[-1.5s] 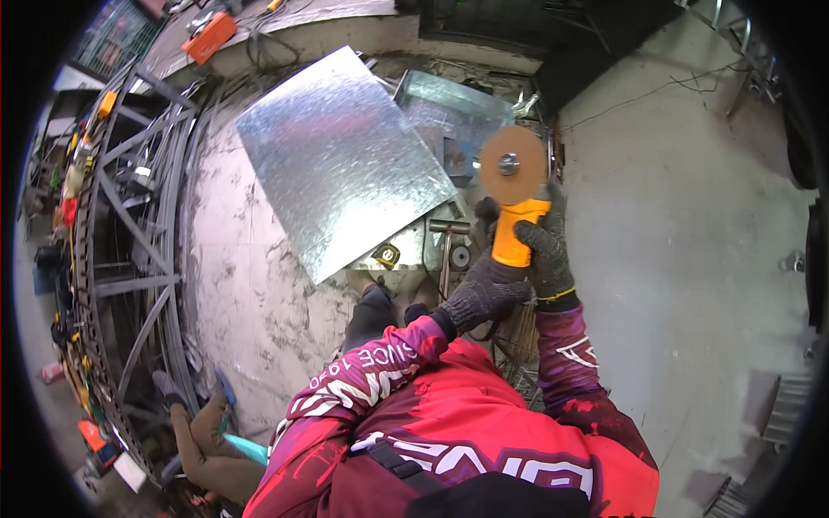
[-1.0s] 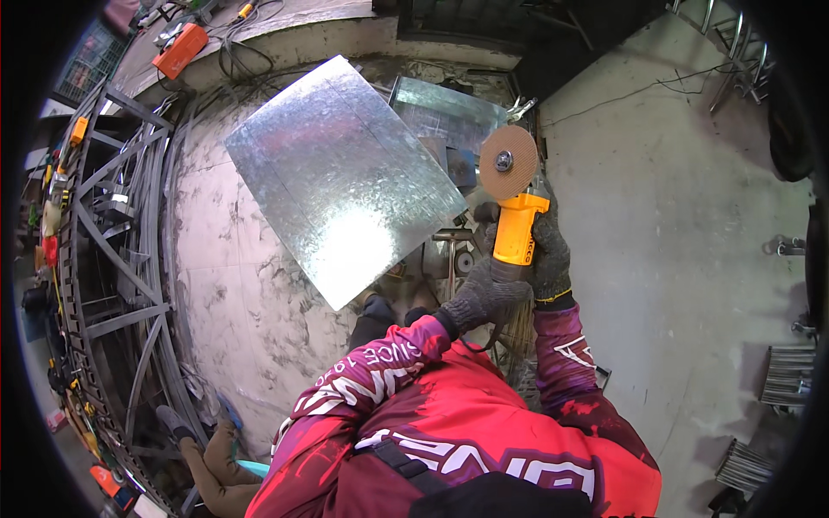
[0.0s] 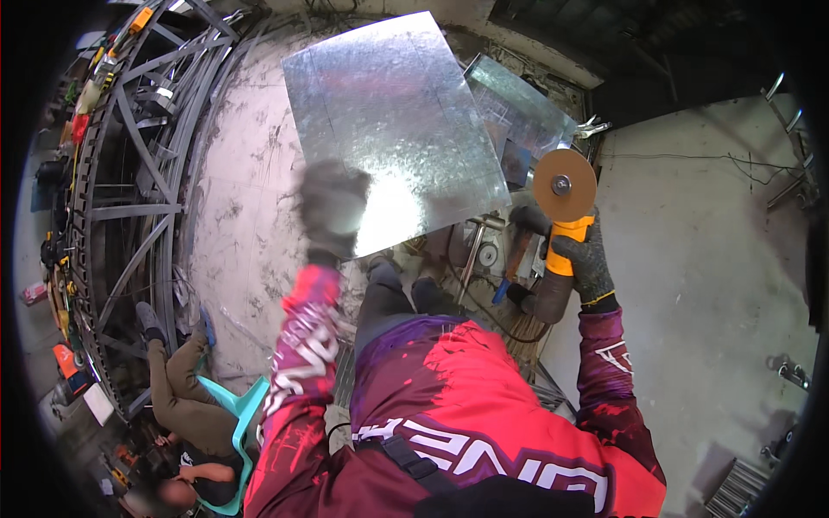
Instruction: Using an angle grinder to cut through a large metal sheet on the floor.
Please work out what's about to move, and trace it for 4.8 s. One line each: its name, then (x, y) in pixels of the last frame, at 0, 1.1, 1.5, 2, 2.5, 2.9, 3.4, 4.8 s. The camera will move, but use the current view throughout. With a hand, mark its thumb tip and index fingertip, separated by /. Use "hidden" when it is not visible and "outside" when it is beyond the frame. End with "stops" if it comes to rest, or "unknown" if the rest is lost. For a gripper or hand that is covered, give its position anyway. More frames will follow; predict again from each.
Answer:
orange angle grinder: (566, 233) (549, 241) (548, 242) (546, 245) (545, 242) (590, 254) (609, 326) (576, 273)
large galvanized metal sheet: (392, 129) (379, 135) (379, 132) (383, 124) (381, 138) (374, 142) (374, 142) (397, 145)
left hand: (372, 188)/(352, 172) (311, 195)/(313, 202) (317, 177)/(303, 180) (396, 138)/(380, 111) (395, 138)/(380, 110) (466, 293)/(472, 277) (451, 305)/(447, 299) (338, 86)/(315, 48)
right hand: (557, 237)/(564, 210) (531, 256)/(546, 216) (532, 260)/(549, 213) (527, 261)/(545, 211) (525, 257)/(539, 207) (578, 253)/(595, 220) (605, 327)/(608, 310) (557, 283)/(584, 235)

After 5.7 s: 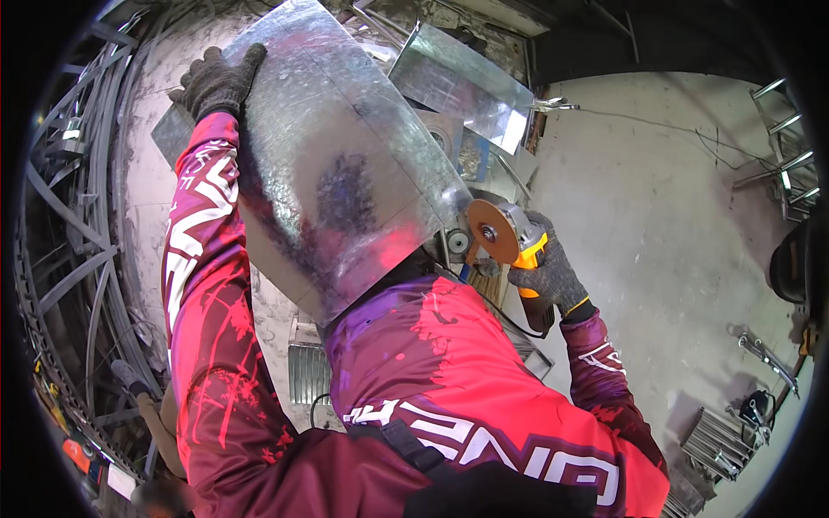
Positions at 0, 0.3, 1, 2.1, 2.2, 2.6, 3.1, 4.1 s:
left hand: (261, 51)/(212, 50) (258, 50)/(210, 40) (271, 50)/(224, 38) (281, 57)/(230, 39) (278, 58)/(225, 41) (268, 57)/(220, 42) stops

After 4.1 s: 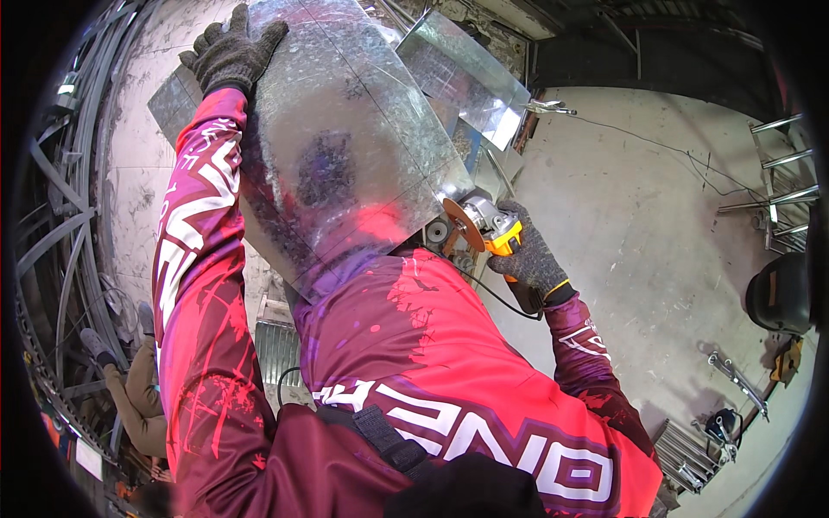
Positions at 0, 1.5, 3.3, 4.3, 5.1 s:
orange angle grinder: (501, 240) (499, 235) (495, 228) (497, 222) (510, 225)
right hand: (490, 264)/(499, 207) (488, 263)/(495, 204) (483, 257)/(493, 196) (483, 251)/(495, 190) (490, 249)/(509, 190)

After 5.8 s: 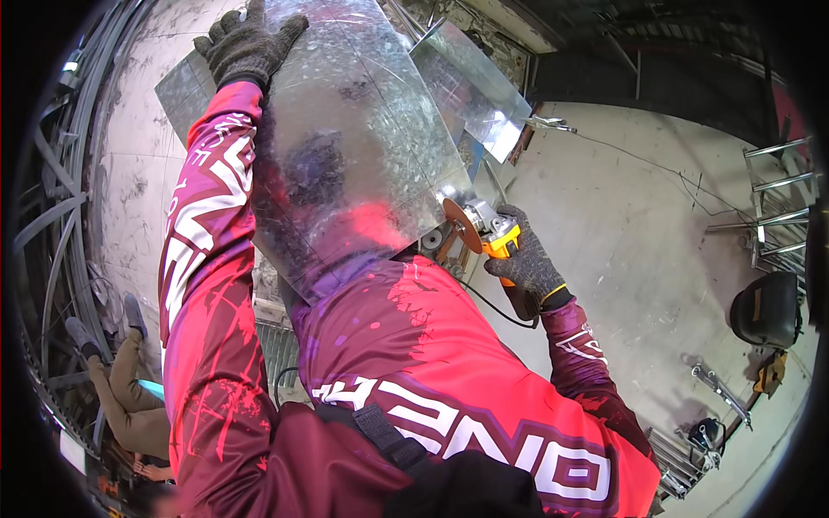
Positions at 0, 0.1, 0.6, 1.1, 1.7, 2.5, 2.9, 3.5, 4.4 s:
orange angle grinder: (500, 241) (498, 240) (500, 240) (499, 240) (490, 233) (497, 232) (492, 227) (491, 222) (489, 215)
right hand: (488, 266)/(500, 212) (484, 265)/(495, 212) (486, 266)/(498, 211) (486, 268)/(497, 211) (483, 264)/(494, 206) (483, 257)/(498, 204) (480, 255)/(494, 197) (479, 249)/(493, 193) (478, 243)/(490, 184)

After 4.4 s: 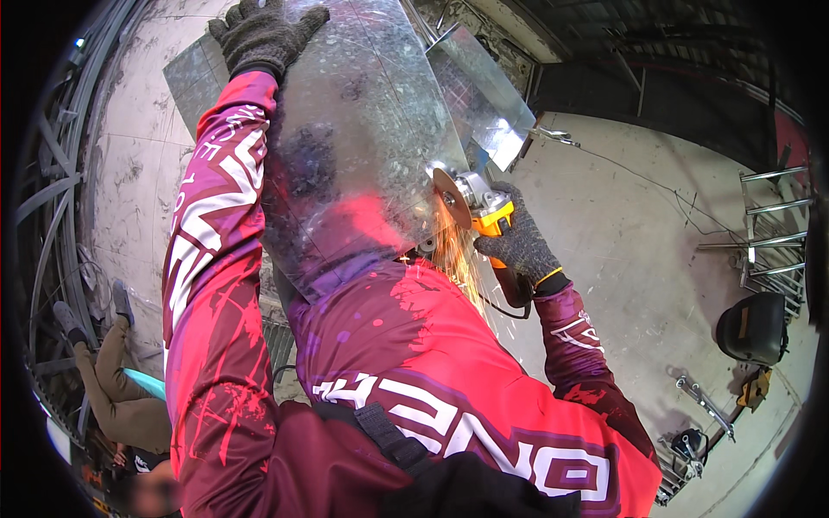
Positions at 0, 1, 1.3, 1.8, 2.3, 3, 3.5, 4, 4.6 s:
orange angle grinder: (490, 219) (489, 212) (490, 211) (489, 205) (491, 199) (492, 190) (492, 184) (490, 178) (490, 173)
right hand: (476, 245)/(493, 189) (473, 237)/(491, 180) (472, 234)/(491, 178) (471, 227)/(489, 172) (473, 222)/(490, 166) (474, 216)/(492, 155) (474, 209)/(491, 149) (475, 201)/(491, 145) (475, 195)/(491, 137)

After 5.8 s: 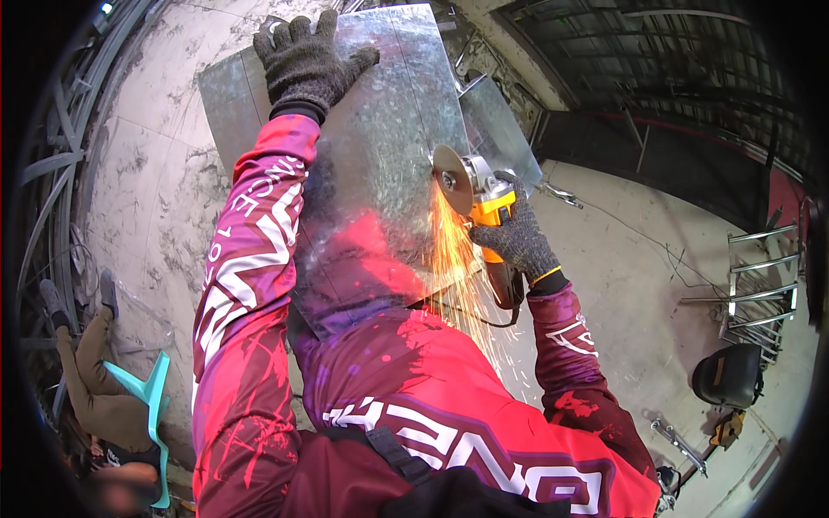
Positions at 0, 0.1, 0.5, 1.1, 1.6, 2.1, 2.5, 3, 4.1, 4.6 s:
orange angle grinder: (490, 210) (489, 209) (487, 203) (489, 194) (489, 188) (489, 184) (489, 176) (493, 170) (503, 192) (493, 198)
right hand: (471, 231)/(493, 178) (470, 231)/(492, 178) (469, 225)/(489, 170) (471, 217)/(490, 167) (468, 210)/(489, 163) (469, 207)/(488, 156) (470, 196)/(489, 145) (473, 193)/(492, 141) (486, 208)/(502, 157) (475, 215)/(492, 170)

